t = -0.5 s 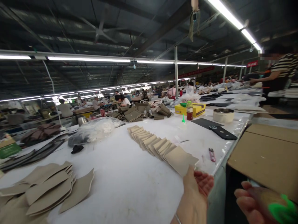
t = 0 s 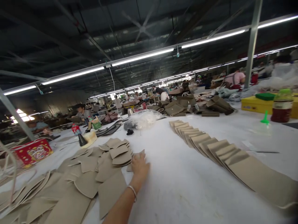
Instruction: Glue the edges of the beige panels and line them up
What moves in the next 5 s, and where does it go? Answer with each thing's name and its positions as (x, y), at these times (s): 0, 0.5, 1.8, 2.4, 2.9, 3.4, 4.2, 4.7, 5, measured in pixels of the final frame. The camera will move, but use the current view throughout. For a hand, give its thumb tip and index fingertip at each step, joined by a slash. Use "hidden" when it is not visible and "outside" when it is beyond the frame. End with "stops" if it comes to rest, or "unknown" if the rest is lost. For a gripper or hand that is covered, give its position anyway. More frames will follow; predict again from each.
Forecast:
glue bottle with green nozzle: hidden hidden (195, 206) (179, 198) (180, 197) (184, 200) (182, 216) (182, 223) outside
beige panel: (136, 161) (151, 211) (144, 201) (144, 199) (144, 199) (145, 199) (144, 201) stops
left hand: (149, 162)/(145, 155) outside/(152, 219) (151, 209)/(157, 203) (149, 212)/(160, 199) (150, 214)/(158, 201) (151, 212)/(159, 200) (150, 209)/(158, 198) stops

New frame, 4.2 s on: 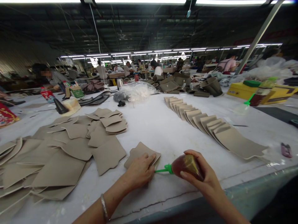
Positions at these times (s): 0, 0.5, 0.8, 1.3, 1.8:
glue bottle with green nozzle: (186, 167) (185, 173) (185, 174) (186, 174) (190, 158)
right hand: (182, 168)/(186, 153) (182, 178)/(185, 161) (182, 178)/(186, 160) (183, 179)/(187, 161) (186, 160)/(192, 148)

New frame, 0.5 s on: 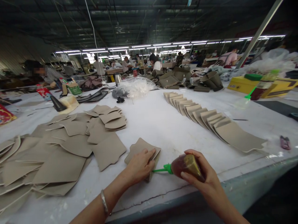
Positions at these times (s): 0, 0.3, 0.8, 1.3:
glue bottle with green nozzle: (186, 167) (186, 168) (186, 169) (191, 153)
right hand: (183, 172)/(186, 156) (183, 172)/(186, 155) (184, 174)/(188, 156) (187, 155)/(192, 143)

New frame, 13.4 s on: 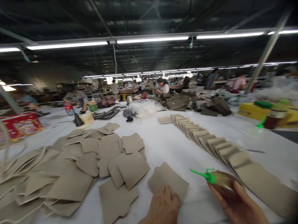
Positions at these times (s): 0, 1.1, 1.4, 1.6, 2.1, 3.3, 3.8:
glue bottle with green nozzle: (223, 184) (240, 200) (224, 191) (219, 189) (221, 192) (223, 209) (223, 223)
left hand: (176, 208)/(177, 199) (174, 185)/(181, 179) (176, 183)/(183, 179) (177, 185)/(182, 180) (179, 188)/(183, 182) (179, 191)/(181, 182) (179, 191)/(180, 180)
right hand: (237, 182)/(226, 176) (237, 199)/(244, 184) (216, 190)/(225, 175) (210, 190)/(218, 174) (212, 189)/(219, 175) (217, 211)/(222, 192) (220, 223)/(223, 200)

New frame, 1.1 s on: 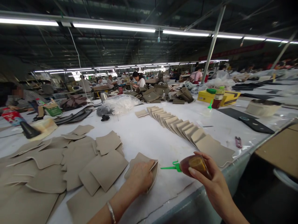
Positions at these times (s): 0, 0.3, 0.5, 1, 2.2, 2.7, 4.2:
glue bottle with green nozzle: (193, 166) (183, 163) (180, 163) (182, 165) (183, 177) (182, 188) (185, 170)
right hand: (191, 166)/(196, 153) (178, 165)/(184, 150) (173, 166)/(178, 151) (176, 165)/(180, 152) (178, 181)/(182, 164) (180, 190)/(183, 171) (183, 173)/(188, 161)

